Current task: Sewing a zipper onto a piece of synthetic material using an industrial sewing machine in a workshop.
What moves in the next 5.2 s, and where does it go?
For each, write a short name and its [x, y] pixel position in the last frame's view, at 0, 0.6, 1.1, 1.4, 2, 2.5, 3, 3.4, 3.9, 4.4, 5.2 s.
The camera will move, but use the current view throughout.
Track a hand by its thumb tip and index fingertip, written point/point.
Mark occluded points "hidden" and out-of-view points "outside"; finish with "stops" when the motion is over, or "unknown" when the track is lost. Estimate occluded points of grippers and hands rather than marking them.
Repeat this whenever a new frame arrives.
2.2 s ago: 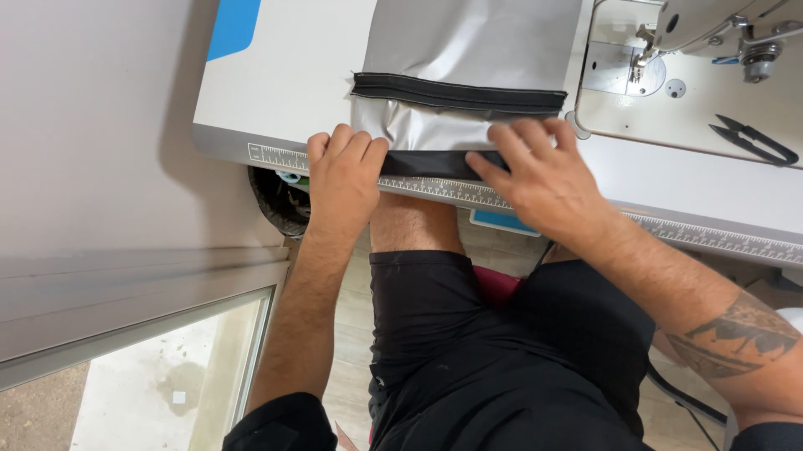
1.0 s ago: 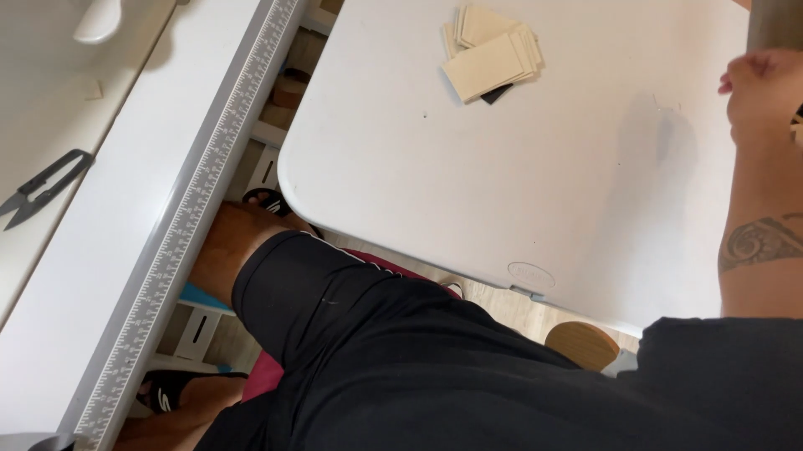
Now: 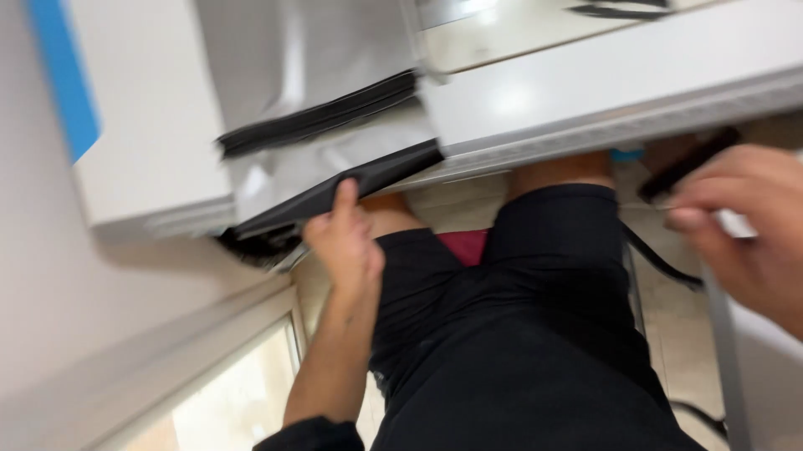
silver and black fabric with zipper: [320, 115] [320, 115] [319, 124] [322, 128] [250, 167] [273, 217] [291, 141] [302, 97] [298, 89] [318, 86] [328, 102]
small metal pin: hidden hidden [370, 179] [353, 196] [292, 254] hidden hidden hidden hidden hidden hidden
left hand: [345, 182]/[345, 224] [342, 183]/[342, 195] [342, 194]/[333, 189] [339, 188]/[325, 181] [250, 237]/[249, 217] [167, 177]/[172, 190] unknown
right hand: [699, 219]/[693, 217] [361, 167]/[373, 166] [361, 176]/[363, 177] [363, 174]/[363, 175] [388, 97]/[387, 72] [395, 204]/[401, 177] [424, 130]/[432, 103] [406, 166]/[411, 165] [394, 160]/[405, 140] [409, 129]/[421, 128] [418, 139]/[370, 150]

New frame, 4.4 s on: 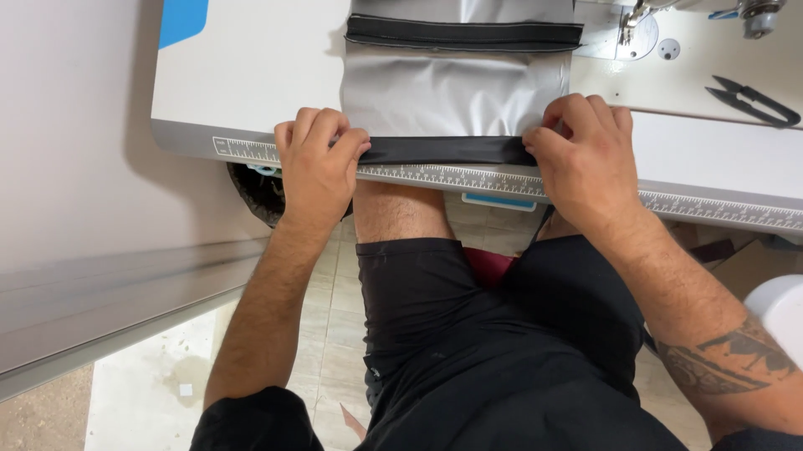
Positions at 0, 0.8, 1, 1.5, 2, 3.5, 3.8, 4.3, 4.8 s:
silver and black fabric with zipper: [459, 63] [463, 82] [468, 77] [451, 97] [426, 102] [437, 101] [446, 96] [461, 93] [456, 97]
left hand: [375, 138]/[360, 139] [365, 147]/[365, 149] [432, 174]/[442, 193] [429, 166]/[417, 210] [405, 172]/[402, 190] [434, 170]/[425, 211] [450, 168]/[441, 209] [450, 165]/[444, 191] [443, 170]/[442, 204]
right hand: [523, 135]/[534, 137] [533, 146]/[484, 141] [524, 150]/[491, 144] [676, 226]/[682, 234] outside outside outside [507, 153]/[507, 161] [482, 163]/[487, 168]

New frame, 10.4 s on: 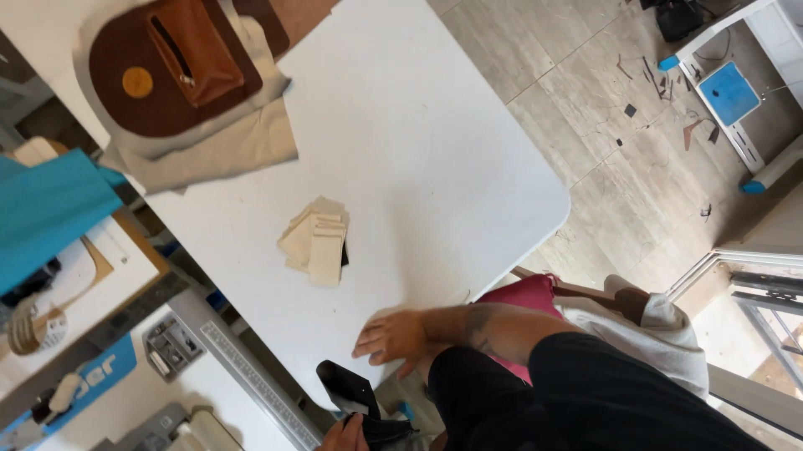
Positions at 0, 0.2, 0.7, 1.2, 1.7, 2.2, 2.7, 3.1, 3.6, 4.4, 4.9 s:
silver and black fabric with zipper: [358, 403] [357, 364] [407, 371] [427, 396] [584, 266] [697, 116] [696, 38] outside [455, 27] [350, 92] [350, 92]
wooden chair with pink cushion: [533, 313] [533, 313] [551, 360] [530, 362] stops
brown leather bag panel with pocket: [173, 65] [173, 65] [173, 65] [173, 65] [173, 65] [173, 65] [173, 65] [173, 65] [173, 65] [173, 65] [190, 59]
left hand: [360, 425]/[361, 413] [357, 382]/[357, 367] [421, 391]/[424, 376] [444, 424]/[445, 410] [651, 285]/[660, 271] [795, 72]/outside [699, 27]/outside outside [472, 31]/[439, 23] [331, 9]/[302, 4] outside
right hand: [400, 382]/[374, 360] [457, 333]/[466, 327] [651, 323]/[652, 333] [621, 326]/[646, 303] [600, 244]/[572, 246] [700, 114]/[668, 131] [735, 31]/[706, 26] outside outside outside outside

